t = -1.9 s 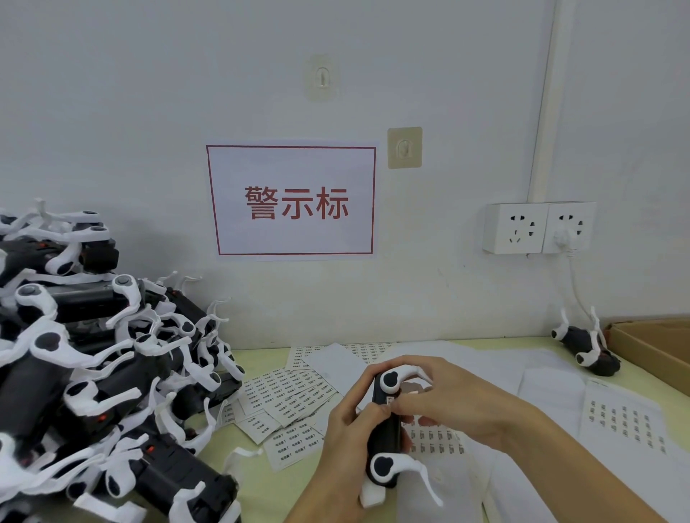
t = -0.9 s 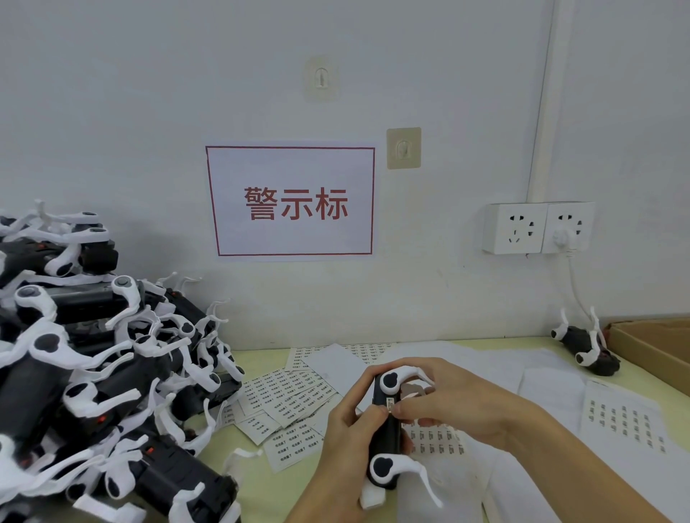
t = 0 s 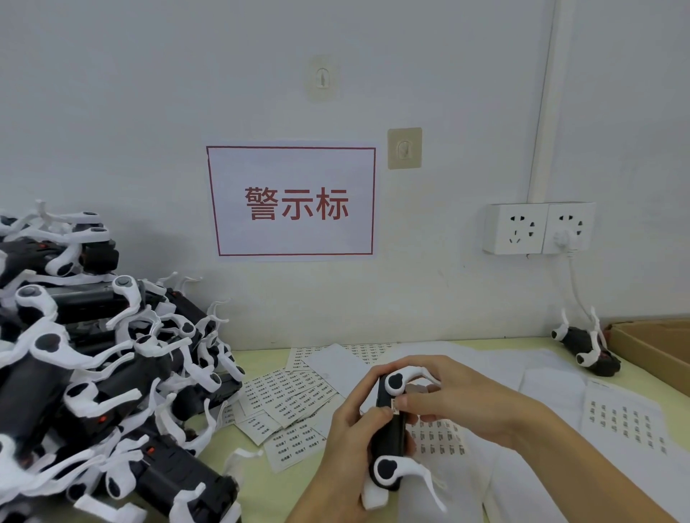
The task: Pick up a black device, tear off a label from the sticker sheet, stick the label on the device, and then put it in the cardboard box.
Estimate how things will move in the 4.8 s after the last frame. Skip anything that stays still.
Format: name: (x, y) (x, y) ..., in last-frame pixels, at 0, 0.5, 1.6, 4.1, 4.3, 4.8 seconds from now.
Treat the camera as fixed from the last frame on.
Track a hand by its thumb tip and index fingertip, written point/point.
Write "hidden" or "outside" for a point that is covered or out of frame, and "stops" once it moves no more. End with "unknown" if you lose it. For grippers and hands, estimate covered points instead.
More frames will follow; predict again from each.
black robot dog toy with white legs: (389, 435) (394, 431) (402, 387) hidden hidden hidden
left hand: (404, 418)/(409, 371) (401, 422)/(409, 376) (362, 376)/(382, 388) unknown
right hand: (392, 400)/(373, 379) (398, 375)/(377, 375) (432, 387)/(431, 377) unknown

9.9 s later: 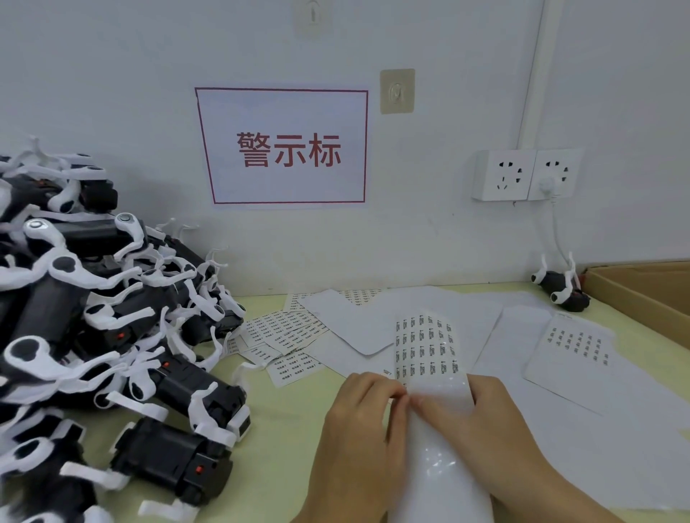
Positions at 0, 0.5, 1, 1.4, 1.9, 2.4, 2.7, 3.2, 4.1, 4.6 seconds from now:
long white sticker sheet: (437, 418) (435, 420) (436, 418) (433, 419) (439, 419) (439, 425) (449, 430) (478, 428) stops
small printed label: (405, 388) (402, 392) (401, 390) (400, 392) (403, 388) (385, 375) (372, 373) (390, 378) (409, 394) (417, 386)
left hand: (398, 396)/(405, 397) (400, 403)/(403, 402) (404, 399)/(410, 401) (399, 399)/(402, 403) (396, 392)/(414, 395) (378, 380)/(391, 388) (365, 376)/(375, 375) (387, 386)/(385, 371) (410, 401)/(412, 384) (250, 373)/(249, 334)
right hand: (411, 396)/(406, 395) (408, 404)/(405, 406) (413, 401)/(409, 404) (409, 402)/(404, 407) (414, 399)/(412, 400) (413, 399)/(415, 400) (438, 370)/(479, 403) (436, 370)/(435, 378) (410, 400)/(411, 410) (415, 393)/(416, 403)

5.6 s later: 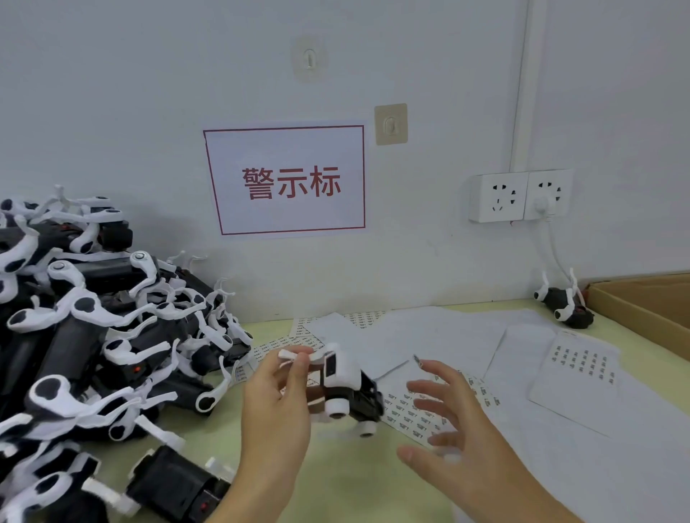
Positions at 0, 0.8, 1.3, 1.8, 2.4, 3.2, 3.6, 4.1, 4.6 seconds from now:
black robot dog toy with white legs: (347, 390) (394, 385) (401, 399) (400, 435) (360, 408) (349, 413) (347, 413) (350, 417) (348, 419)
small printed label: (416, 359) (453, 344) (456, 348) (432, 359) (442, 375) (416, 378) (367, 357) (368, 385) (365, 385)
left hand: (298, 355)/(315, 355) (360, 394)/(354, 374) (375, 397)/(372, 400) (403, 441)/(406, 438) (364, 402)/(361, 374) (377, 406)/(364, 358) (375, 411)/(363, 357) (372, 411)/(367, 361) (373, 414)/(368, 361)
right hand: (391, 456)/(413, 364) (427, 405)/(449, 343) (448, 386)/(451, 347) (435, 394)/(430, 362) (443, 384)/(441, 388) (420, 388)/(416, 395) (369, 351)/(369, 358) (365, 369)/(370, 386) (362, 370)/(366, 387)

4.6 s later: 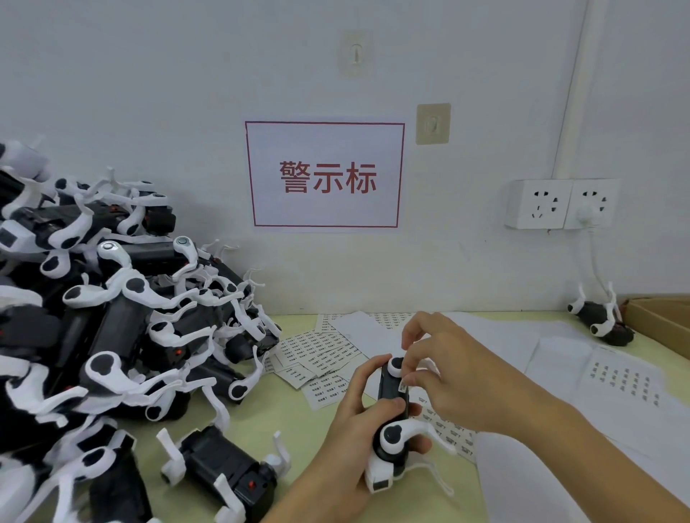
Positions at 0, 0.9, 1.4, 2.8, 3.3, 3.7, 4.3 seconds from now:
black robot dog toy with white legs: (392, 418) (393, 419) (392, 419) (379, 408) stops
left hand: (413, 416)/(406, 361) (415, 404)/(404, 362) (409, 397)/(398, 363) (395, 395)/(382, 352) stops
right hand: (400, 370)/(405, 388) (402, 371)/(404, 389) (399, 370)/(399, 388) (393, 382)/(394, 385) (385, 368)/(383, 371) (393, 385)/(395, 387) (395, 394)/(399, 388)

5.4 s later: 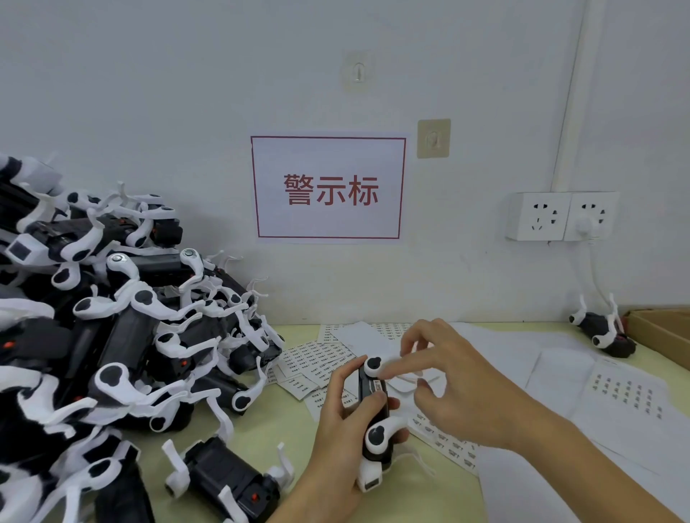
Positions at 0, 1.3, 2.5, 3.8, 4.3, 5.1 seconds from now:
black robot dog toy with white legs: (374, 418) (369, 414) (375, 417) (379, 426) (384, 422) (386, 376)
small printed label: (377, 386) (372, 383) hidden hidden hidden (403, 361)
left hand: (386, 398)/(377, 362) (376, 406)/(377, 357) (389, 401)/(376, 346) (395, 398)/(387, 358) (383, 390)/(390, 356) (360, 378)/(360, 375)
right hand: (416, 380)/(372, 374) (424, 389)/(369, 383) (374, 373)/(370, 346) (380, 394)/(373, 375) (383, 384)/(383, 370) (416, 352)/(418, 364)

